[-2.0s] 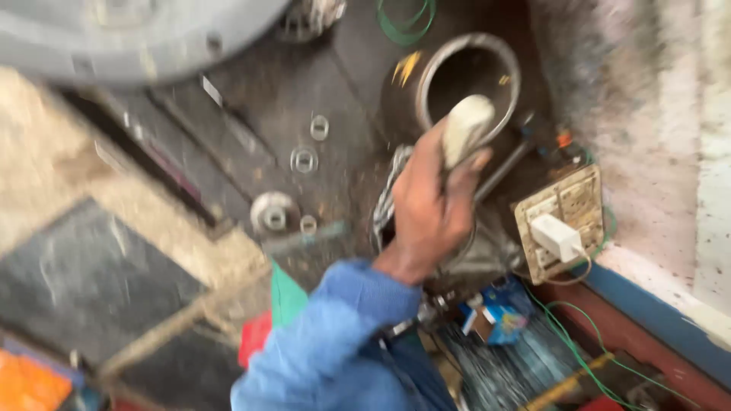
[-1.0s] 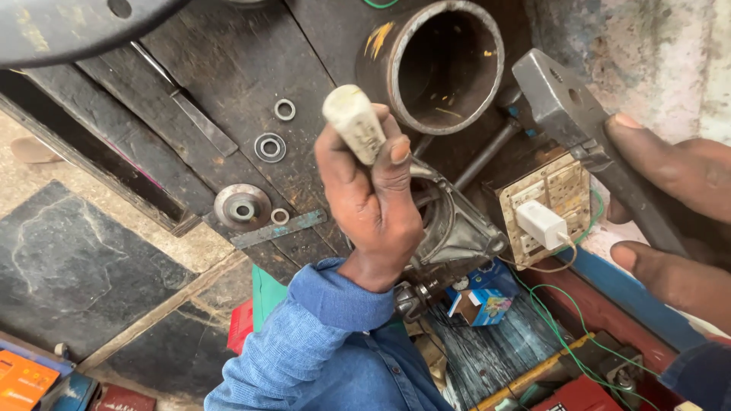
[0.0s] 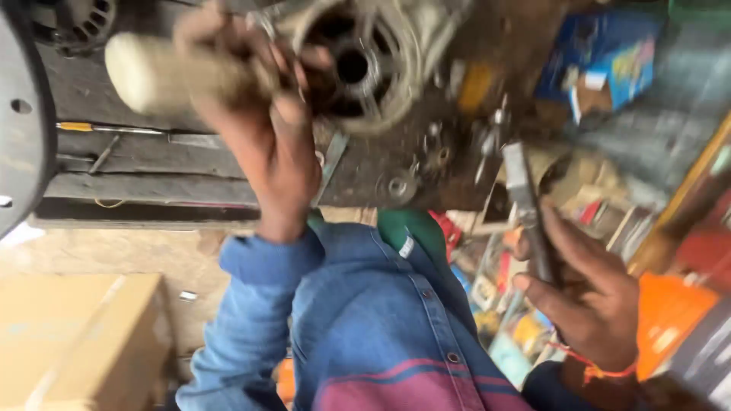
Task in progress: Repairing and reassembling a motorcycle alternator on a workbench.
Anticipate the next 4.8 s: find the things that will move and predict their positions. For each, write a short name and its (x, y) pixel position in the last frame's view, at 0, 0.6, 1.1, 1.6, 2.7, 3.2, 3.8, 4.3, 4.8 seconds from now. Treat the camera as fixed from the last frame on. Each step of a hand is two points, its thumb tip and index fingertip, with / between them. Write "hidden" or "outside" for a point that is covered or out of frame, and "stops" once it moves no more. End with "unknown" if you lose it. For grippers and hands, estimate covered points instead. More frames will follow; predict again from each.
cream-handled screwdriver: (211, 78) (337, 113) (355, 149) (377, 143) (462, 88) (484, 95) (510, 102) (502, 175) (502, 177)
dark steel pliers: (529, 217) (496, 281) (454, 287) (435, 281) (350, 286) (344, 272) (403, 255) (395, 267) (408, 244)
left hand: (299, 93)/(260, 42) (384, 128)/(371, 96) (384, 132)/(391, 134) (382, 124)/(406, 115) (482, 86)/(513, 70) unknown
right hand: (528, 289)/(550, 214) (482, 333)/(507, 279) (448, 328)/(467, 277) (421, 318)/(455, 271) (336, 317)/(372, 273) (327, 308)/(366, 264) (372, 283)/(428, 257) (362, 278)/(415, 274) (376, 252)/(430, 253)

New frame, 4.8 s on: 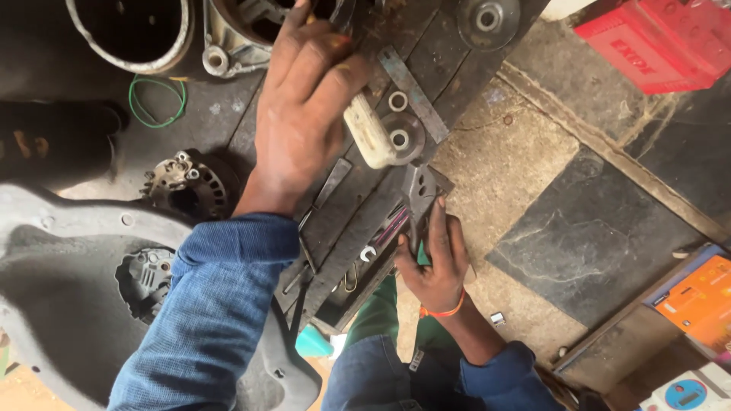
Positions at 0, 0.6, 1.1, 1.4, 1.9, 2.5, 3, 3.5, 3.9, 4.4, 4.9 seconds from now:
cream-handled screwdriver: (361, 119) (371, 123) (369, 124) (368, 125) (370, 120) (371, 122) (375, 127) (381, 122) (379, 112) (378, 126) (378, 111)
dark steel pliers: (419, 208) (417, 206) (478, 246) (433, 221) (483, 256) (508, 237) (461, 204) (505, 284) (445, 199) (434, 197) (486, 300)
left hand: (360, 86)/(364, 66) (361, 92)/(370, 73) (356, 96)/(366, 68) (359, 96)/(365, 68) (356, 87)/(363, 64) (355, 111)/(367, 76) (367, 108)/(370, 73) (359, 100)/(370, 62) (356, 100)/(368, 59) (364, 105)/(370, 70) (363, 98)/(369, 53)
right hand: (406, 236)/(441, 197) (402, 233)/(440, 195) (406, 239)/(465, 213) (388, 232)/(461, 201) (402, 240)/(465, 215) (421, 218)/(491, 203) (407, 219)/(488, 198) (427, 247)/(478, 224) (396, 224)/(468, 201) (394, 217)/(454, 186) (471, 296)/(569, 287)

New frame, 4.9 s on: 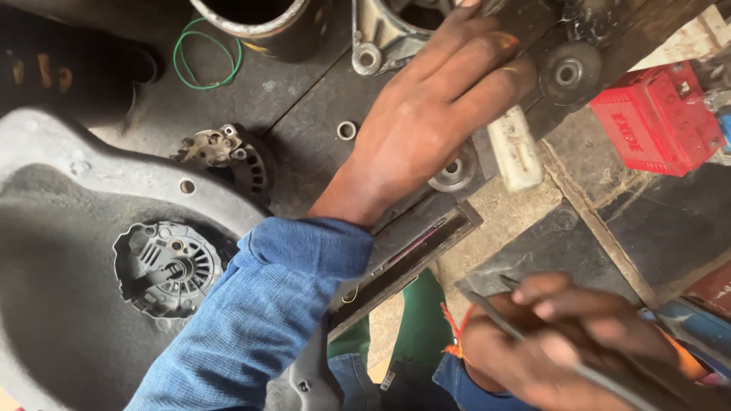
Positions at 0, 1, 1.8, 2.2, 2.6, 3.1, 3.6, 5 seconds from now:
cream-handled screwdriver: (509, 135) (503, 148) (501, 125) (359, 90) (362, 51) (365, 8) (207, 138) (197, 201)
dark steel pliers: (577, 360) (556, 353) (539, 252) (575, 245) (510, 244) (497, 261) (574, 257) (190, 114)
left hand: (494, 116)/(525, 69) (495, 120)/(519, 76) (482, 105)/(493, 72) (390, 89)/(391, 62) (315, 27)/(292, 34) (330, 3)/outside (235, 145)/(184, 109) (223, 197)/(193, 211)
right hand: (562, 353)/(682, 370) (487, 281)/(549, 275) (472, 251)/(560, 253) (492, 245)/(583, 251) (460, 258)/(530, 241) (468, 291)/(511, 257) (556, 283)/(588, 234) (276, 146)/(173, 114)

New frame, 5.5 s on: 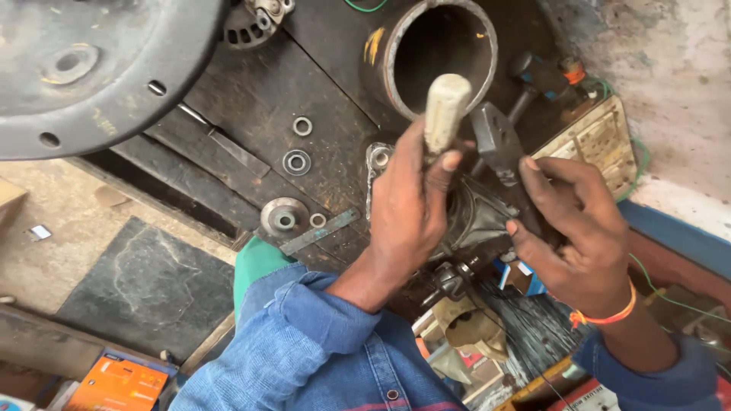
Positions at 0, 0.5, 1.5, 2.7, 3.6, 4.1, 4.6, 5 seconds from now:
cream-handled screwdriver: (442, 123) (429, 142) (414, 132) (474, 144) (476, 146) (472, 147) (484, 146) (478, 132)
dark steel pliers: (508, 171) (511, 178) (520, 182) hidden (583, 133) (607, 106) (651, 71) (619, 120)
left hand: (453, 152)/(436, 107) (444, 171)/(437, 139) (435, 152)/(432, 138) (446, 182)/(465, 142) (478, 176)/(484, 143) (468, 176)/(483, 142) (479, 177)/(490, 138) (472, 170)/(481, 142)
right hand: (511, 223)/(524, 168) (503, 221)/(530, 169) (501, 218)/(542, 179) unknown

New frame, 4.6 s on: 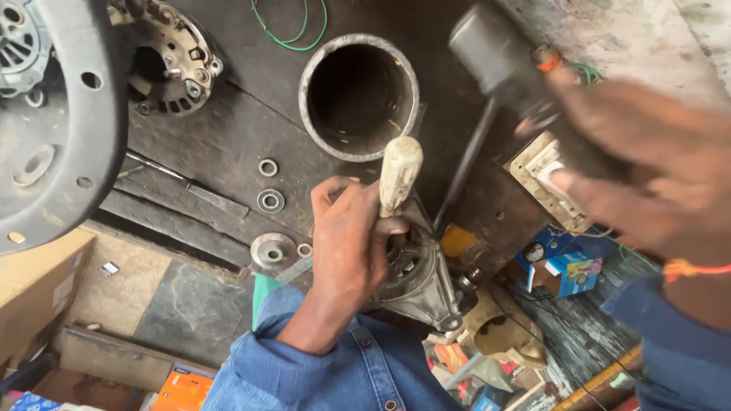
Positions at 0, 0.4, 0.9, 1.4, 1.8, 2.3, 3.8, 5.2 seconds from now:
cream-handled screwdriver: (396, 186) (393, 171) (409, 177) (410, 177) (419, 183) (439, 189) (375, 207) (396, 201)
dark steel pliers: (528, 97) (532, 142) (535, 179) (541, 175) (544, 139) hidden (513, 249) (506, 188)
left hand: (401, 217)/(397, 180) (396, 208)/(395, 181) (402, 214)/(413, 184) (416, 211)/(413, 180) (416, 218)/(417, 180) (420, 226)/(427, 189) (391, 229)/(390, 203) (395, 224)/(398, 187)
right hand: (532, 188)/(536, 91) (515, 221)/(497, 149) (532, 235)/(553, 167) (539, 227)/(561, 159) (553, 207)/(569, 127) (556, 231)/(556, 187) (477, 284)/(514, 237) (495, 231)/(521, 173)

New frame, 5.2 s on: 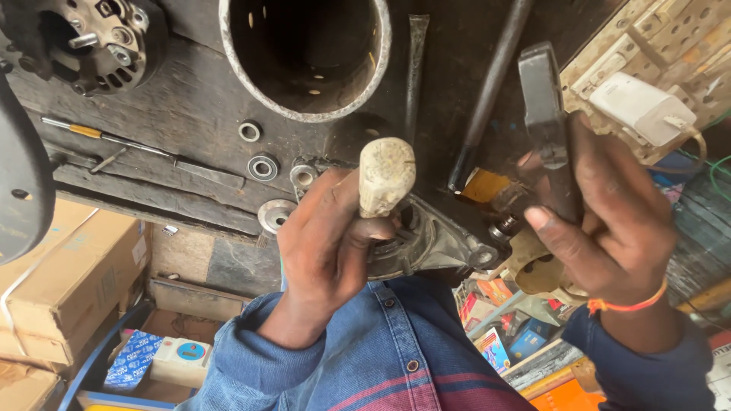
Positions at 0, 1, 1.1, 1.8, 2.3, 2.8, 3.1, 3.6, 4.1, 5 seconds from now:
cream-handled screwdriver: (384, 185) (422, 194) (401, 207) (365, 190) (370, 189) (394, 215) (364, 201) (249, 274) (304, 270) (403, 242)
dark steel pliers: (551, 143) outside (672, 157) (595, 146) (547, 95) (631, 127) (670, 141) (559, 216) (625, 146) (578, 164)
cast aluminium alternator housing: (407, 234) (407, 234) (407, 234) (407, 234) (407, 234) (407, 234) (407, 234) (395, 240) (414, 240) (420, 219)
left hand: (388, 213)/(383, 168) (382, 230)/(409, 179) (383, 235)/(401, 185) (383, 224)/(377, 181) (383, 229)/(374, 180) (390, 238)/(387, 195) (372, 235)/(375, 200) (274, 287)/(285, 253) (343, 267)/(359, 241) (389, 233)/(411, 195)
right hand: (533, 205)/(575, 118) (644, 232)/(680, 135) (635, 239)/(683, 139) (599, 223)/(635, 121) (591, 188)/(593, 57) (637, 183)/(623, 110) (610, 242)/(628, 179) (486, 251)/(564, 218) (534, 198)/(642, 147) (517, 209)/(586, 162)

